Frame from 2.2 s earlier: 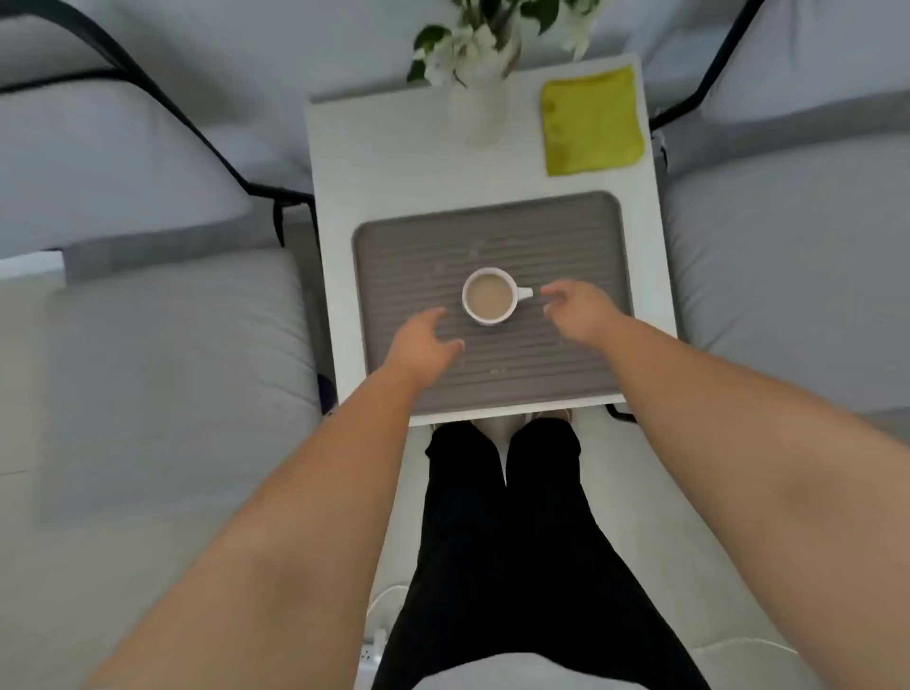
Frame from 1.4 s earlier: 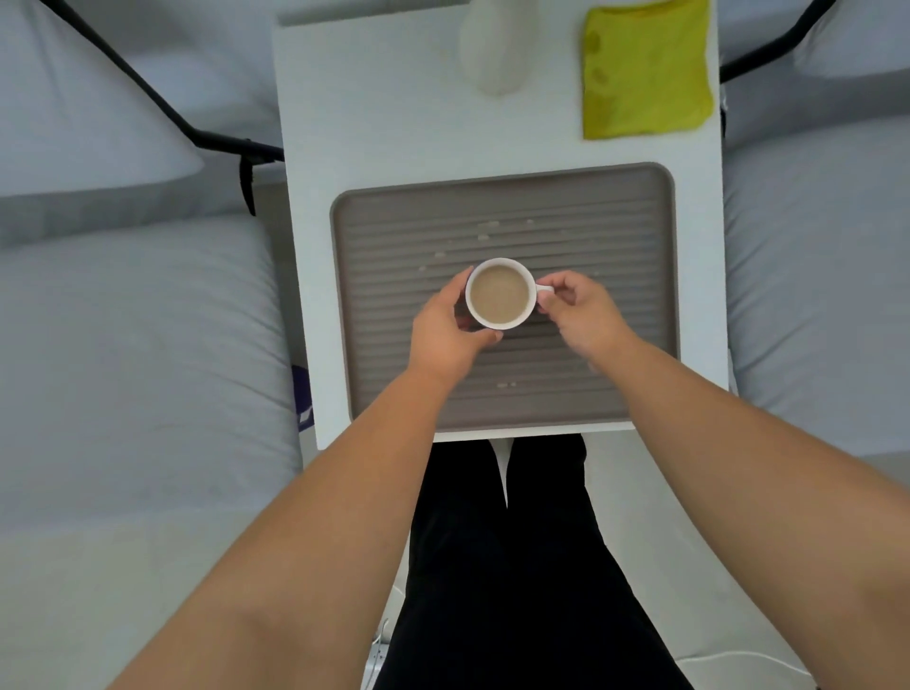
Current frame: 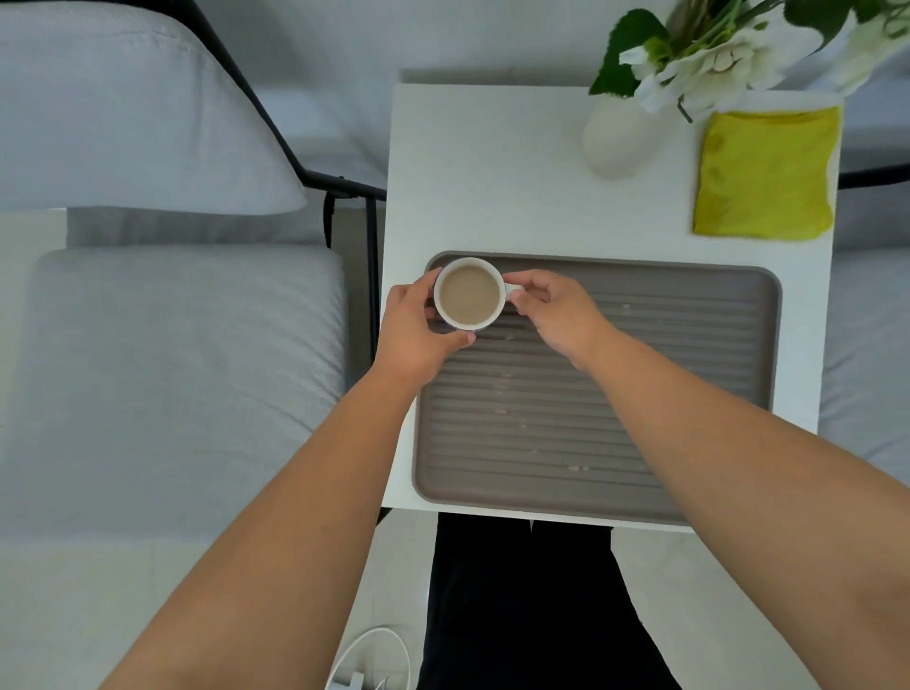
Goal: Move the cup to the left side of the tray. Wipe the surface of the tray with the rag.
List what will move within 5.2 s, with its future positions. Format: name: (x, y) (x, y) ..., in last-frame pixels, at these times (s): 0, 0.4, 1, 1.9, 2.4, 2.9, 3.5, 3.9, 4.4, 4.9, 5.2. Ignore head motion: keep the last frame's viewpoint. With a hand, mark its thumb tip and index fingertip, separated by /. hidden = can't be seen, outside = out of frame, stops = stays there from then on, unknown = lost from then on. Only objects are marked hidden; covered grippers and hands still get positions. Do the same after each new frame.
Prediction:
yellow rag: (766, 174) (766, 174) (774, 172) (733, 311) (665, 344) (654, 343) (602, 334) (722, 363) (586, 348) (637, 352) (739, 374)
left hand: (476, 340)/(444, 267) (574, 297)/(558, 220) (724, 234)/(706, 196) (674, 347)/(681, 297) (551, 396)/(547, 370) (457, 403)/(439, 360) (452, 401)/(435, 359) stops
right hand: (513, 290)/(500, 279) (671, 275)/(658, 262) (816, 234)/(838, 217) (763, 359)/(785, 352) (639, 342)/(660, 305) (614, 337)/(639, 299) (570, 341)/(560, 310) (685, 353)/(698, 316) (548, 354)/(542, 324) (600, 358)/(596, 328) (700, 362)/(714, 329)

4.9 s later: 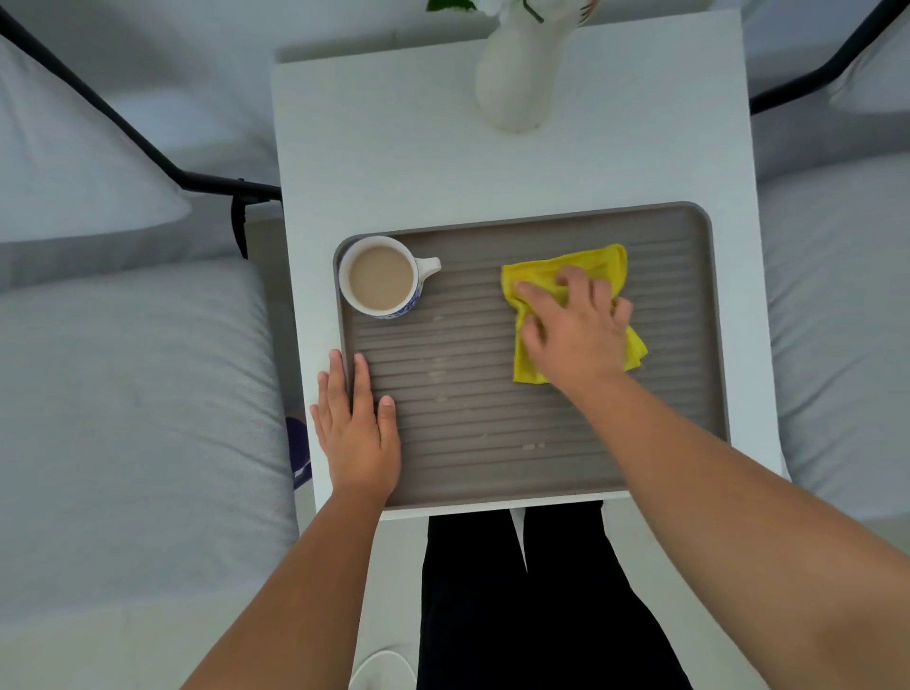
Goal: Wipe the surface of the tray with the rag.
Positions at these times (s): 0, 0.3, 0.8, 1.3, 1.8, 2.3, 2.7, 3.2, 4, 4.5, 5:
yellow rag: (572, 313) (680, 318) (635, 298) (658, 288) (693, 309) (546, 313) (542, 327) (685, 338) (493, 336) (530, 320) (529, 314)
right hand: (534, 325)/(526, 295) (638, 312)/(648, 275) (592, 289)/(602, 260) (621, 286)/(618, 269) (658, 300)/(658, 283) (510, 333)/(505, 302) (514, 350)/(500, 322) (648, 334)/(643, 308) (477, 347)/(458, 330) (513, 337)/(488, 307) (515, 329)/(482, 292)

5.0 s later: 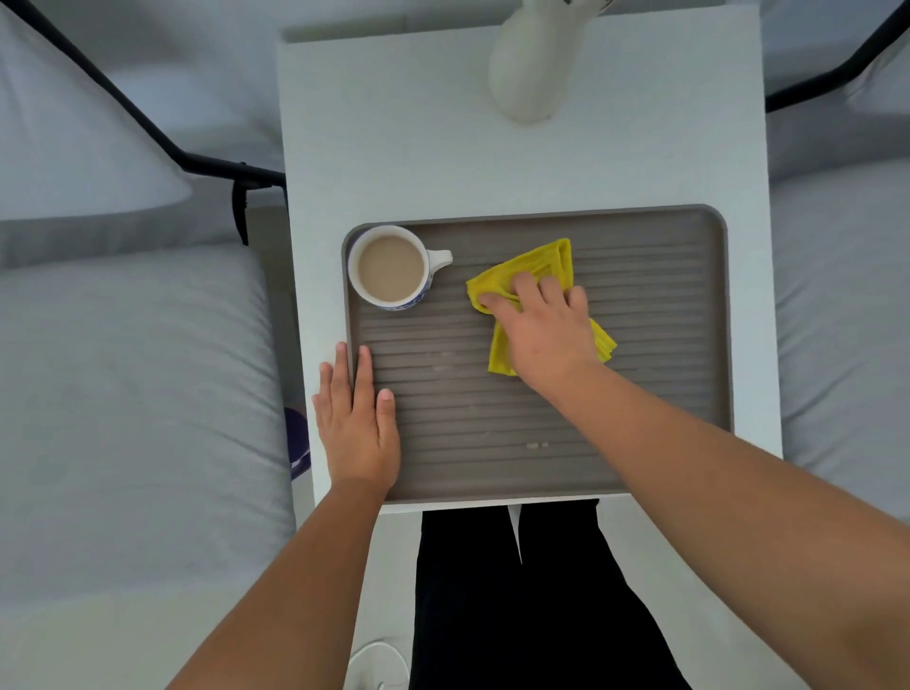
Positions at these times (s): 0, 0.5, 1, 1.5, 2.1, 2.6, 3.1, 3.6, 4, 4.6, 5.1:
yellow rag: (536, 309) (699, 326) (549, 342) (532, 340) (659, 368) (465, 358) (544, 358) (715, 395) (563, 396) (491, 388) (708, 412)
left hand: (378, 390)/(361, 349) (379, 388)/(361, 348) (383, 389)/(362, 347) (377, 398)/(361, 349) (379, 394)/(361, 349) (374, 409)/(360, 350) (375, 407)/(361, 349) (377, 397)/(361, 348) (385, 391)/(361, 346) (374, 391)/(361, 353) (372, 391)/(361, 348)
right hand: (521, 324)/(489, 286) (681, 335)/(663, 286) (517, 361)/(503, 326) (511, 354)/(493, 333) (619, 369)/(618, 328) (433, 398)/(415, 350) (520, 383)/(494, 357) (678, 402)/(671, 356) (517, 424)/(512, 374) (469, 425)/(440, 395) (677, 431)/(662, 374)

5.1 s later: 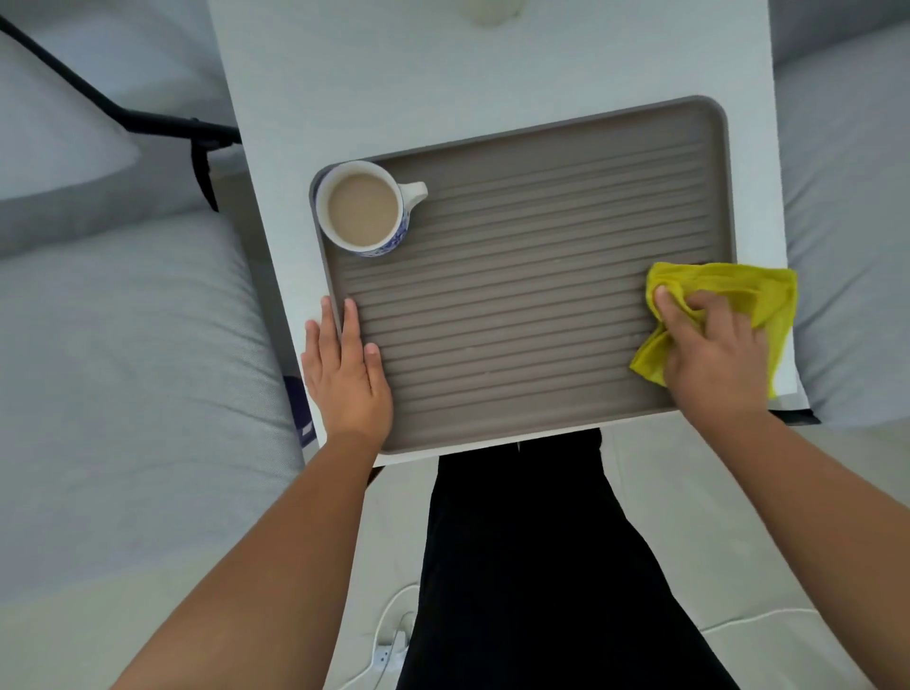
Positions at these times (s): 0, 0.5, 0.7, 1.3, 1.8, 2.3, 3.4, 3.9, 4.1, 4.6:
yellow rag: (715, 326) (542, 349) (476, 348) (699, 357) (477, 367) (670, 355) (516, 381) (615, 371) (513, 373) (654, 366)
right hand: (683, 349)/(665, 293) (507, 392)/(485, 348) (455, 401)/(427, 361) (674, 382)/(647, 339) (455, 423)/(426, 383) (646, 398)/(618, 358) (500, 433)/(470, 419) (587, 398)/(557, 382) (482, 405)/(457, 386) (624, 379)/(600, 360)

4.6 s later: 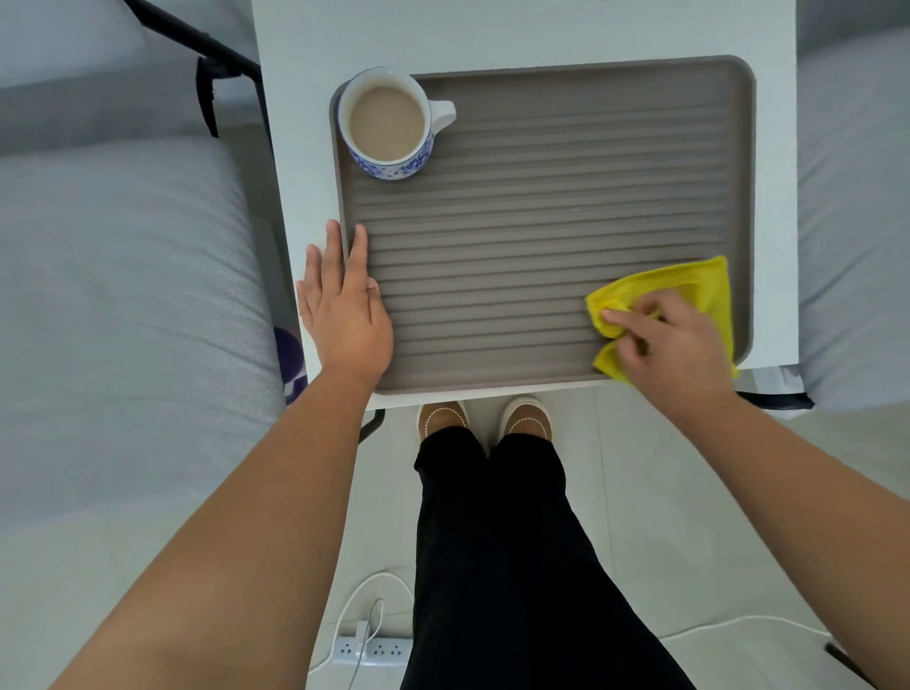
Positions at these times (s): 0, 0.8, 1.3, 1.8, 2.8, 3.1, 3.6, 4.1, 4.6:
yellow rag: (665, 319) (521, 278) (573, 292) (551, 267) (481, 327) (636, 322) (572, 328) (655, 327) (553, 332)
right hand: (633, 332)/(609, 313) (485, 310)/(467, 286) (534, 303)/(517, 276) (517, 285)/(497, 268) (474, 379)/(432, 366) (610, 363)/(574, 353) (540, 372)/(512, 368) (623, 367)/(593, 367) (513, 375)/(491, 373)

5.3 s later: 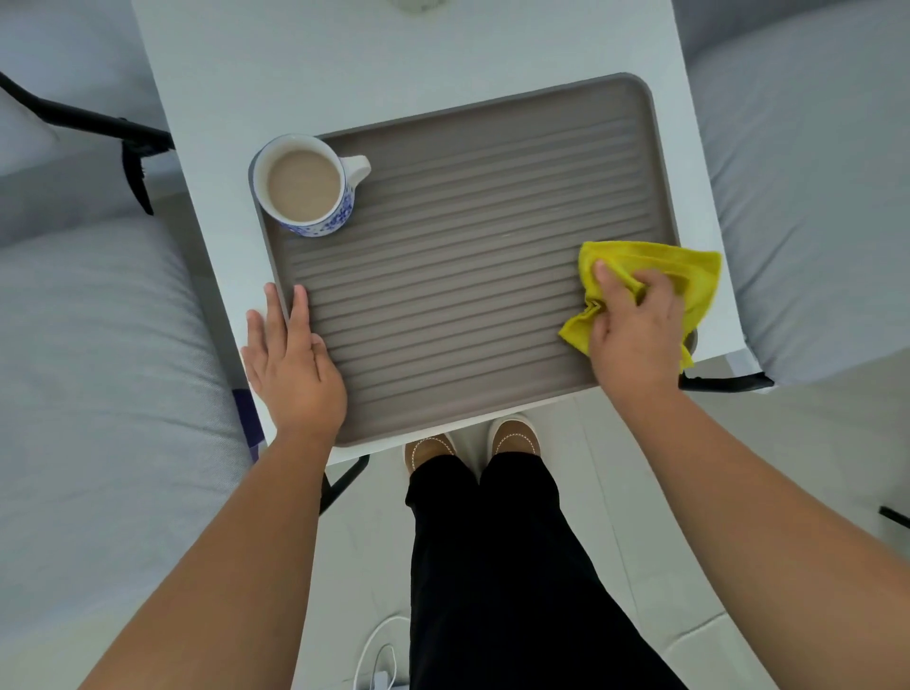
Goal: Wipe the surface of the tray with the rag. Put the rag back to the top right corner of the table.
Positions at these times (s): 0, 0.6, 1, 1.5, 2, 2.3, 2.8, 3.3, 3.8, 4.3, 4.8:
yellow rag: (641, 302) (556, 347) (452, 362) (471, 361) (486, 360) (495, 361) (546, 305) outside outside stops
left hand: (305, 340)/(294, 290) (305, 340)/(294, 290) (310, 339)/(296, 291) (445, 392)/(416, 386) (455, 387)/(442, 402) (444, 377)/(439, 392) (507, 342)/(499, 288) (576, 31)/outside (546, 17)/outside (556, 38)/outside (332, 234)/(258, 171)
right hand: (610, 311)/(606, 268) (500, 392)/(519, 337) (446, 390)/(432, 359) (498, 391)/(535, 334) (516, 355)/(524, 365) (523, 368)/(526, 363) (577, 285)/(571, 279) outside outside (619, 21)/(585, 11) (412, 130)/(384, 123)

